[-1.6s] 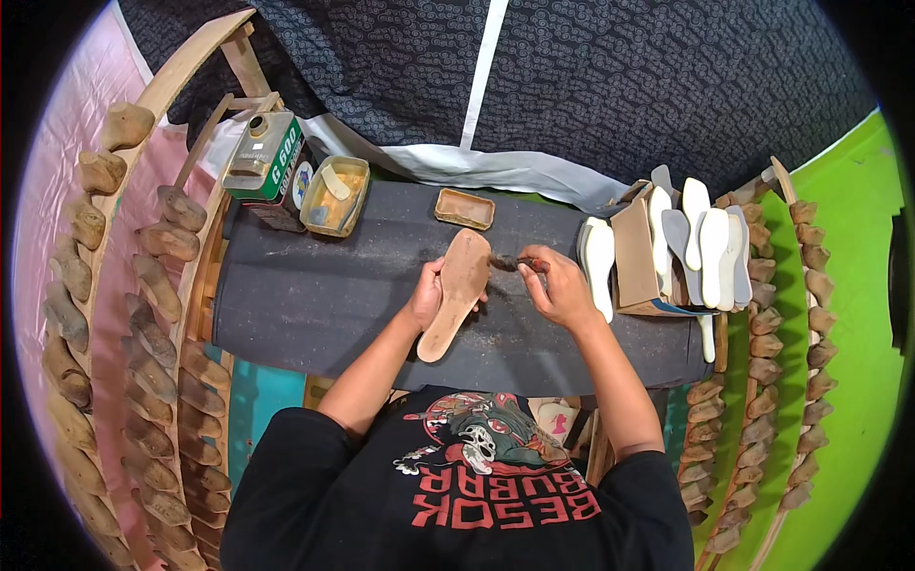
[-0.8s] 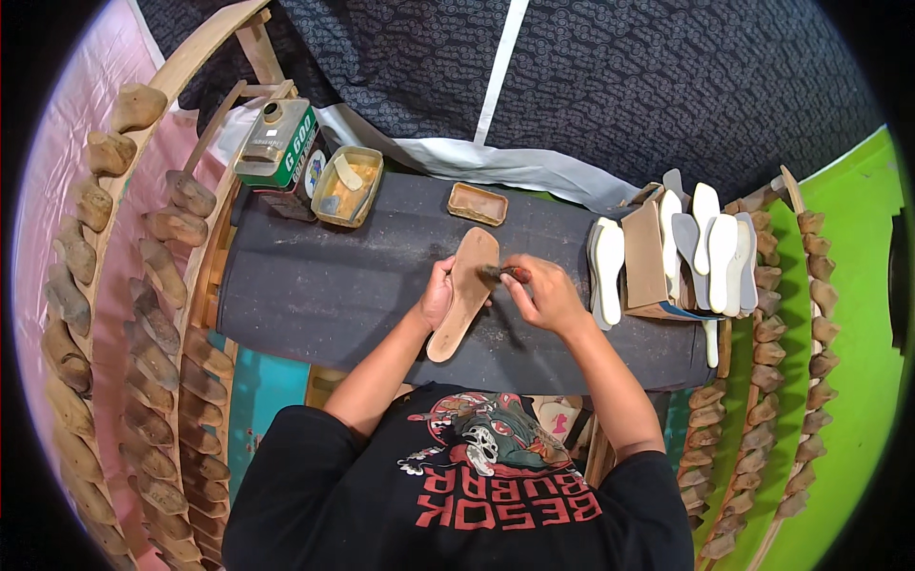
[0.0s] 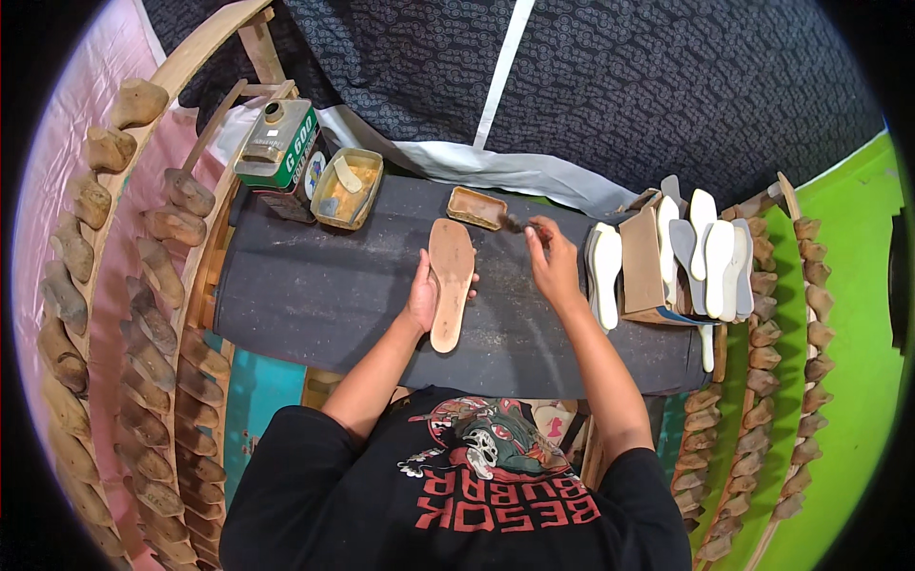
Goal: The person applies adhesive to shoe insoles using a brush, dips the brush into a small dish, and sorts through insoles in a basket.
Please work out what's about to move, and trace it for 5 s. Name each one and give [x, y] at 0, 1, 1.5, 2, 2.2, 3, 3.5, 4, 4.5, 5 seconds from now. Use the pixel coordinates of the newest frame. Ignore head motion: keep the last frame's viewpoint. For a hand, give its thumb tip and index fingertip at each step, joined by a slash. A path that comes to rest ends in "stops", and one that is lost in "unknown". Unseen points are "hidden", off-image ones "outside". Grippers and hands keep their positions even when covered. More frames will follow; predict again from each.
tan insole with white back: [450, 283] [438, 268] [449, 244] [461, 245] [457, 249] [471, 256] [471, 250] [463, 250] [429, 251] [439, 247]
glue brush with red handle: [523, 227] [497, 221] [469, 289] [480, 252] [471, 290] [501, 231] [493, 261] [480, 288] [506, 206] [513, 198]
left hand: [421, 247]/[468, 246] [411, 241]/[453, 237] [420, 210]/[468, 209] [432, 210]/[477, 204] [428, 214]/[476, 211] [446, 221]/[491, 218] [446, 213]/[493, 211] [433, 219]/[484, 219] [393, 223]/[446, 216] [405, 221]/[453, 213]
right hand: [527, 234]/[532, 224] [511, 221]/[510, 214] [476, 296]/[469, 279] [487, 270]/[486, 256] [482, 298]/[476, 282] [503, 238]/[505, 225] [496, 275]/[498, 259] [491, 303]/[486, 288] [511, 202]/[513, 198] [525, 200]/[526, 194]

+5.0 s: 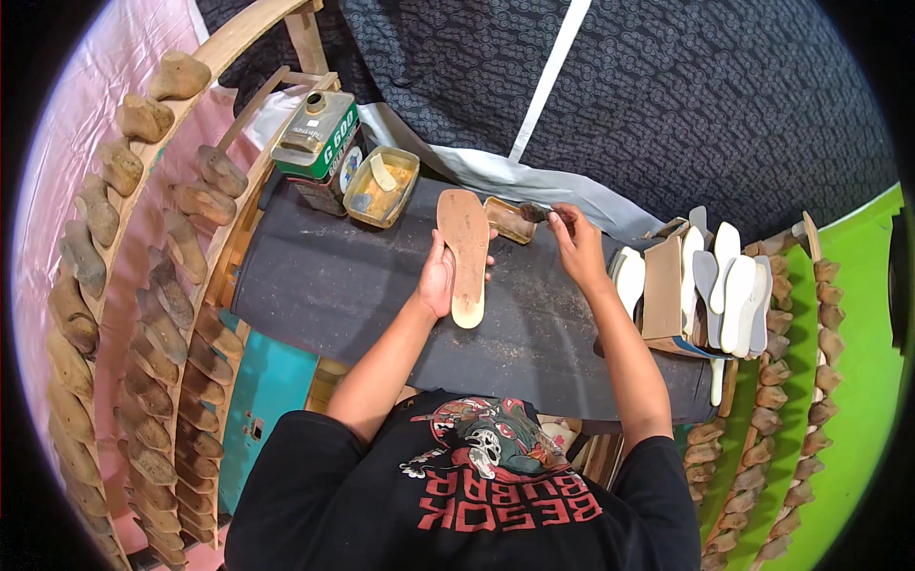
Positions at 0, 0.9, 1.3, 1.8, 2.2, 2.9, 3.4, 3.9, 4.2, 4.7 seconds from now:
tan insole with white back: [466, 256] [490, 249] [494, 248] [500, 249] [504, 250] [503, 247] [507, 247] [503, 247] [494, 242] [497, 242]
glue brush with red handle: [543, 214] [535, 270] [529, 284] [524, 288] [515, 311] [528, 287] [521, 294] [528, 295] [524, 314] [546, 279]
left hand: [436, 226]/[483, 223] [459, 215]/[507, 217] [461, 212]/[512, 217] [469, 215]/[522, 222] [473, 217]/[526, 224] [471, 211]/[525, 221] [475, 210]/[527, 221] [470, 211]/[525, 223] [461, 209]/[517, 215] [463, 206]/[516, 207]
right hand: [555, 217]/[556, 211] [542, 284]/[545, 268] [532, 301]/[530, 285] [530, 301]/[531, 286] [522, 319]/[523, 305] [527, 304]/[531, 289] [523, 310]/[527, 292] [529, 304]/[535, 291] [528, 319]/[533, 306] [546, 298]/[552, 285]

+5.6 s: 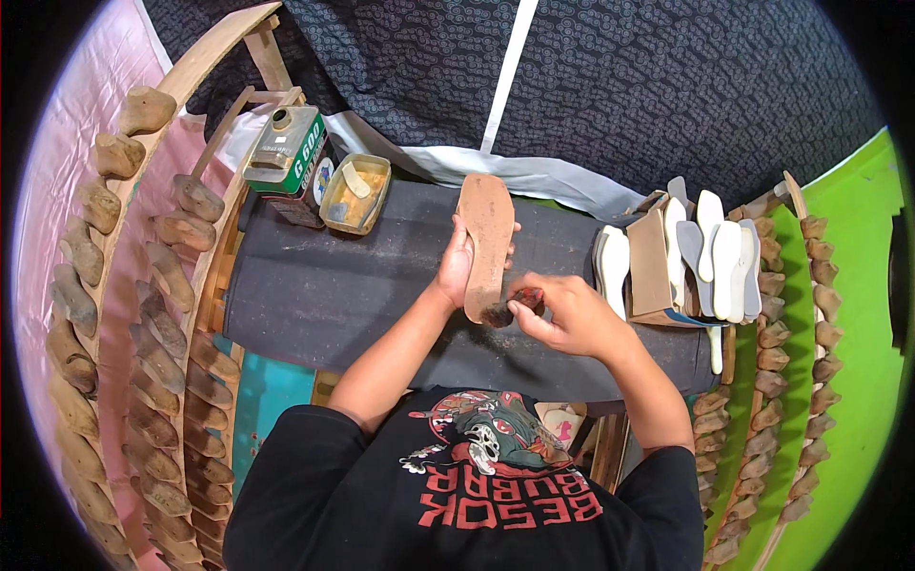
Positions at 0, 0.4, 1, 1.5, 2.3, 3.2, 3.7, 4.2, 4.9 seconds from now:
tan insole with white back: [486, 247] [490, 249] [484, 239] [494, 249] [504, 264] [516, 280] [500, 249] [502, 248] [485, 262]
glue brush with red handle: [512, 307] [546, 235] [509, 305] [532, 270] [521, 277] [572, 200] [554, 247] [531, 235] [523, 253]
left hand: [455, 211]/[509, 213] [462, 215]/[512, 216] [450, 204]/[504, 203] [463, 214]/[514, 218] [484, 230]/[538, 239] [495, 243]/[542, 254] [474, 213]/[521, 217] [474, 211]/[521, 213] [453, 235]/[498, 231]
right hand: [519, 303]/[519, 291] [556, 239]/[558, 228] [521, 313]/[517, 298] [543, 271]/[545, 261] [526, 268]/[530, 263] [586, 185]/[586, 191] [562, 240]/[568, 233] [536, 240]/[540, 232] [536, 254]/[540, 249]

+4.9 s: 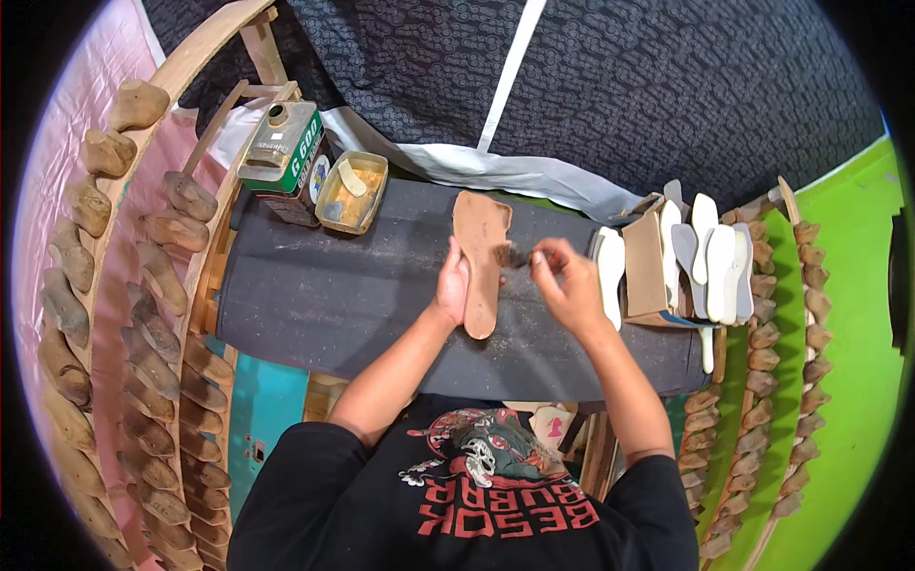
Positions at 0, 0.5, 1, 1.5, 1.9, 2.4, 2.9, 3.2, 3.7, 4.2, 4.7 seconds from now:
tan insole with white back: [482, 263] [438, 285] [424, 307] [473, 366] [461, 399] [425, 458] [386, 487] [392, 509] [386, 505] [386, 499] [386, 495]
glue brush with red handle: [525, 257] [531, 215] [514, 217] stops
left hand: [450, 235]/[496, 231] [399, 267]/[446, 252] [389, 295]/[430, 271] [450, 347]/[488, 349] [430, 405]/[473, 401] [400, 493]/[414, 474] [388, 534]/[374, 513] [408, 540]/[387, 525] [396, 527]/[376, 522] [386, 519]/[373, 512] [396, 511]/[372, 506]
right hand: [537, 258]/[540, 252] [545, 206]/[538, 211] [519, 228]/[517, 229] [486, 275]/[454, 316] [465, 319]/[451, 356] [427, 404]/[417, 420] [364, 478]/[373, 472] [368, 501]/[370, 492] [394, 495]/[369, 493] [393, 488]/[379, 487] [393, 489]/[381, 484]

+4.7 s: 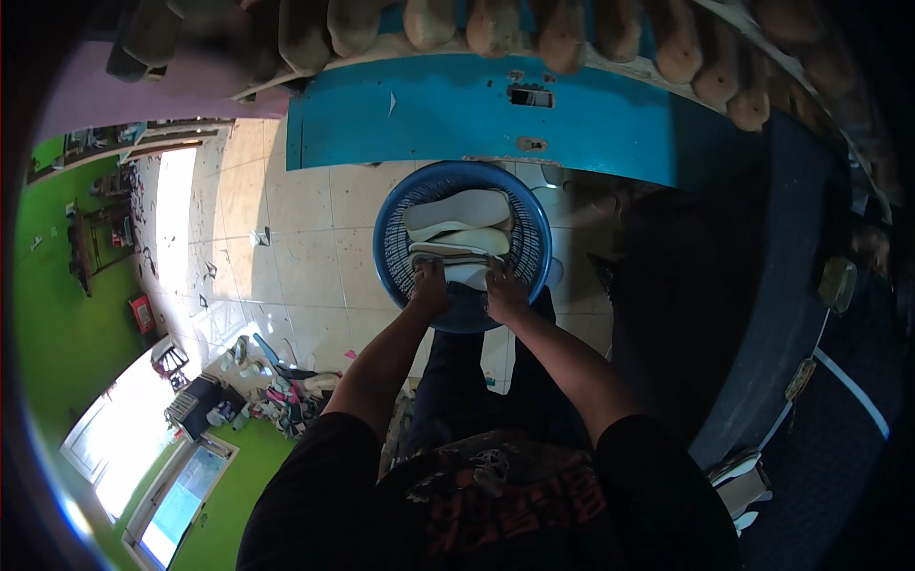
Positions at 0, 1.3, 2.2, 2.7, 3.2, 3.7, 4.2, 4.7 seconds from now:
tan insole with white back: [466, 274] [460, 253] hidden hidden hidden hidden hidden hidden
pale tan insole with white back: [735, 471] [735, 471] [735, 471] [734, 468] [733, 474] [738, 457] [738, 440] [754, 402]
left hand: [447, 293]/[441, 259] [448, 246]/[452, 240] [719, 458]/[723, 449] [725, 474]/[726, 454] [750, 460]/[738, 455] [751, 460]/[749, 454] [758, 432]/[738, 433] [779, 383]/[760, 405]
right hand: [495, 293]/[493, 274] [552, 345]/[554, 334] [713, 475]/[720, 477] [707, 472]/[712, 477] [707, 486]/[709, 480] [720, 476]/[720, 469] [749, 440]/[753, 432] [785, 401]/[779, 393]

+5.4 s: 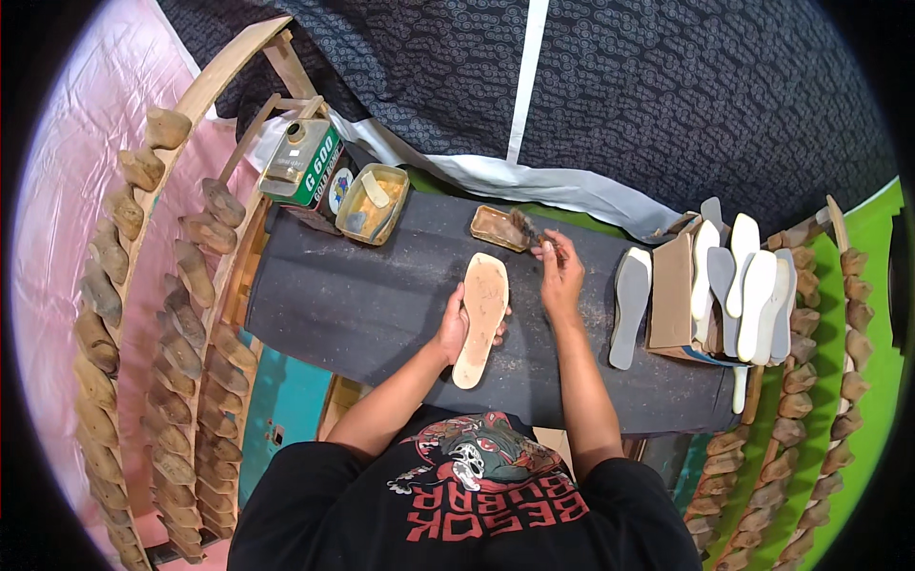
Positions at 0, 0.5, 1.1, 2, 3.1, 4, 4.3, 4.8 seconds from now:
glue brush with red handle: [532, 236] [550, 239] [559, 277] [541, 301] [520, 218] [500, 220] [477, 290] [508, 239]
pale tan insole with white back: [480, 318] [498, 326] [504, 320] [509, 313] [477, 318] [484, 308] [484, 303] [494, 310]
left hand: [462, 280]/[506, 294] [477, 290]/[520, 300] [484, 282]/[528, 301] [489, 275]/[535, 296] [454, 285]/[499, 294] [455, 273]/[505, 278] [456, 266]/[505, 271] [473, 273]/[519, 288]
right hand: [546, 243]/[545, 232] [564, 241]/[562, 234] [576, 269]/[574, 266] [559, 290]/[559, 287] [533, 203]/[537, 206] [522, 215]/[524, 206] [496, 299]/[495, 287] [522, 239]/[528, 231]

